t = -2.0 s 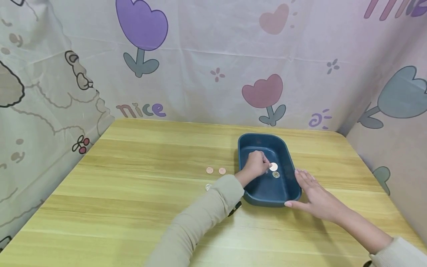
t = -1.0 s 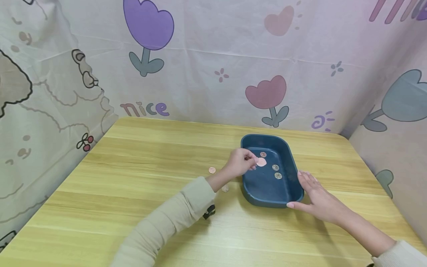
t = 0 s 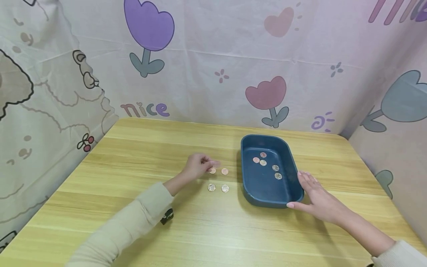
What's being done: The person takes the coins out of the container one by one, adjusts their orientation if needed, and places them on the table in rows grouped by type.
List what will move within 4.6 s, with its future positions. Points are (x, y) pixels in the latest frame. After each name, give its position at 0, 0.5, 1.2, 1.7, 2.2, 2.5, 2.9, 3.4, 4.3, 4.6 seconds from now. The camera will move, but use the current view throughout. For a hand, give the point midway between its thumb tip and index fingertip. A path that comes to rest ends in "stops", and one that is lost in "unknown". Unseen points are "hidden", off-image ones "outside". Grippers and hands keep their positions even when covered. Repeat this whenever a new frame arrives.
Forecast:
copper coin: (216, 164) (202, 170) stops
left hand: (209, 166) (193, 170) (189, 172) (190, 167) (211, 159) (232, 159) (249, 161) (265, 162) (279, 175) (279, 178)

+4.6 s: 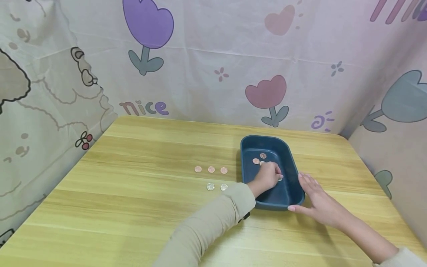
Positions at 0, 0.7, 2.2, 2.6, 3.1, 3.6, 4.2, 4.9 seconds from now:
pale gold coin: (280, 177) (279, 178) (276, 171) (265, 172) (239, 170) (213, 173) (195, 187) (195, 186)
left hand: (279, 178) (276, 177) (268, 171) (258, 172) (232, 171) (206, 175) (186, 189) (185, 188)

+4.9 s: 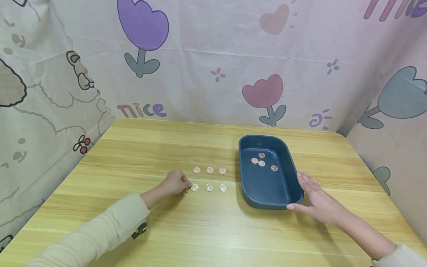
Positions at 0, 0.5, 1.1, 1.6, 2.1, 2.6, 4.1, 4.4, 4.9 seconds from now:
copper coin: (255, 160) (255, 160) (255, 160) (255, 160) hidden hidden (270, 163) (265, 161) (241, 159)
left hand: (183, 190) (205, 169) (243, 161) (248, 164) (260, 154) (259, 156) (264, 164) (259, 161) (235, 161)

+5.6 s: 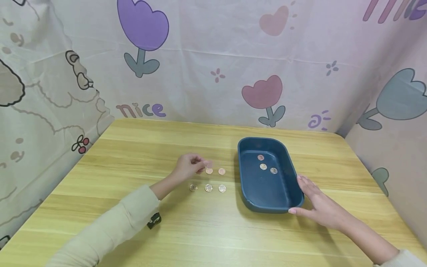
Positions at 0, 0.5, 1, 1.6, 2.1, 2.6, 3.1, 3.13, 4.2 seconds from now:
copper coin: (208, 164) (187, 168) (180, 170) stops
left hand: (201, 166) (179, 169) (170, 174) (172, 167) (182, 161) (215, 152) (251, 152) (252, 152) (258, 160)

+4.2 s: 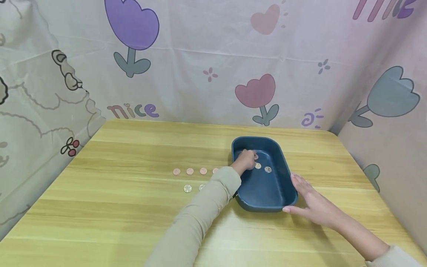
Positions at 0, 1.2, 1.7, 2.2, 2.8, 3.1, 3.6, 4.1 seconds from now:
copper coin: (256, 156) (253, 163) (257, 164) (257, 164) (259, 164) (262, 162) (256, 161) (240, 162)
left hand: (252, 159) (249, 163) (253, 160) (254, 164) (252, 164) (256, 163) (249, 161) (233, 163)

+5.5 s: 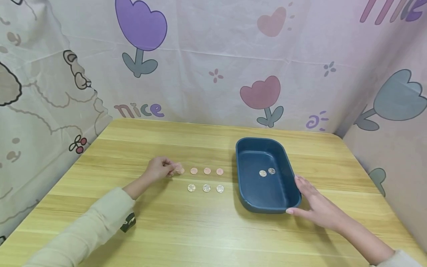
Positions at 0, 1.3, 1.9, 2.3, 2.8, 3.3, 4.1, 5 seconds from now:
copper coin: (177, 168) (166, 171) stops
left hand: (169, 168) (163, 161) (193, 160) (217, 163) (247, 165) (264, 166) (260, 173) (262, 171)

